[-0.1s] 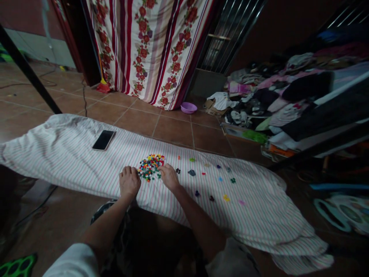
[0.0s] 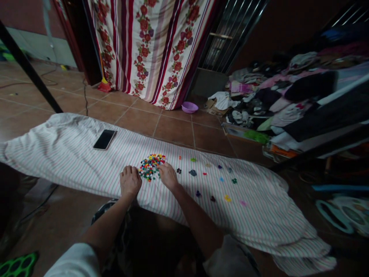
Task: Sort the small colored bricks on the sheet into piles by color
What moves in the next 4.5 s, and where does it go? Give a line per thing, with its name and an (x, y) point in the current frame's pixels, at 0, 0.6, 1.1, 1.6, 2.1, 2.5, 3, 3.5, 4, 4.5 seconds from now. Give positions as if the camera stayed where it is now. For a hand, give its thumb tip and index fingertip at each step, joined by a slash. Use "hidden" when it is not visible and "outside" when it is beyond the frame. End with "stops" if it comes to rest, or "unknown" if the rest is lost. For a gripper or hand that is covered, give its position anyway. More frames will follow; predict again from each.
small black brick: hidden (153, 165) (164, 170) (182, 174) (180, 173) (180, 172) (180, 172) hidden hidden hidden
small black brick: hidden hidden hidden hidden hidden hidden hidden hidden (153, 168) (166, 168)
right hand: (160, 170)/(156, 169) (155, 167)/(153, 166) (164, 173)/(163, 170) (184, 177)/(182, 174) (183, 176)/(180, 172) (183, 174)/(179, 171) (183, 174)/(180, 170) (156, 176)/(153, 174) (153, 173)/(151, 173) (168, 171)/(167, 170)

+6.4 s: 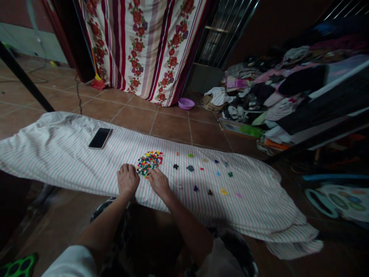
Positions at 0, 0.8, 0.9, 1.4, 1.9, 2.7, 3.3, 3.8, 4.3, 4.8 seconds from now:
small black brick: hidden hidden hidden hidden hidden hidden hidden hidden (139, 165) (167, 161)
left hand: (134, 172)/(133, 170) (135, 172)/(133, 170) (135, 171)/(133, 170) (135, 171)/(133, 170) (135, 171)/(133, 170) (139, 180)/(134, 169) stops
right hand: (150, 175)/(147, 175) (182, 165)/(179, 163) (182, 165)/(179, 164) (181, 166)/(176, 163) (184, 168)/(178, 163) (153, 188)/(146, 186) (138, 170)/(136, 171) (138, 169)/(136, 170) (141, 167)/(138, 166) (168, 163)/(166, 161)

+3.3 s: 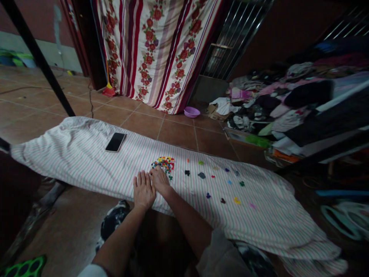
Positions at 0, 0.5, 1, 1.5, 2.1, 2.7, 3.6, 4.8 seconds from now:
small black brick: hidden hidden (153, 170) (180, 167) (191, 175) stops
right hand: (152, 175)/(149, 176) (152, 174)/(149, 175) (154, 172)/(152, 171) (181, 170)/(179, 168) (192, 178)/(189, 174) (192, 178)/(188, 173) (167, 170)/(163, 168) (160, 162)/(156, 162)

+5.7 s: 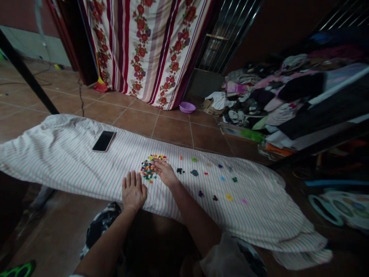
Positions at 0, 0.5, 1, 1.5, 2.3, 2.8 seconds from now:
small gray brick: (153, 163) (163, 168) (186, 174) (217, 177) (206, 180) (198, 178)
right hand: (154, 163)/(155, 161) (162, 169)/(163, 166) (189, 174)/(189, 173) (217, 178)/(216, 176) (207, 182)/(206, 178) (201, 181)/(197, 179)

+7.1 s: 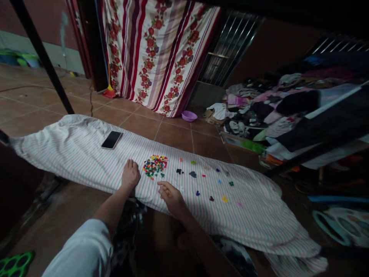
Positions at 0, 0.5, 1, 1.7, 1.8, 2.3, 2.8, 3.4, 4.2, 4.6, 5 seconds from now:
small black brick: hidden hidden hidden (163, 170) (172, 172) (184, 174) (183, 173) (181, 171) hidden hidden hidden
right hand: (160, 189)/(156, 186) (148, 165)/(144, 166) (147, 165)/(144, 167) (165, 172)/(163, 169) (174, 174)/(171, 171) (186, 177)/(183, 174) (185, 176)/(181, 170) (184, 174)/(179, 170) (150, 163)/(149, 163) (150, 163)/(149, 163) (152, 159)/(153, 159)

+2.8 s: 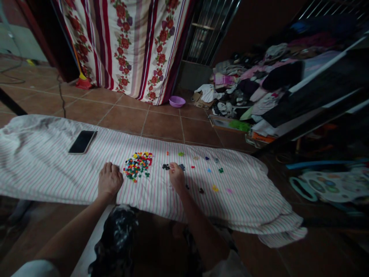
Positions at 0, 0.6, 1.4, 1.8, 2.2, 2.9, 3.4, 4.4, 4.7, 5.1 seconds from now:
small gray brick: hidden hidden hidden hidden (134, 158) (136, 164) (165, 164) (183, 165) (182, 164) hidden
right hand: (172, 171)/(168, 164) (170, 169)/(166, 165) (131, 163)/(131, 162) (131, 163)/(130, 163) (132, 159)/(133, 158) (136, 165)/(137, 162) (167, 165)/(165, 162) (186, 168)/(180, 165) stops

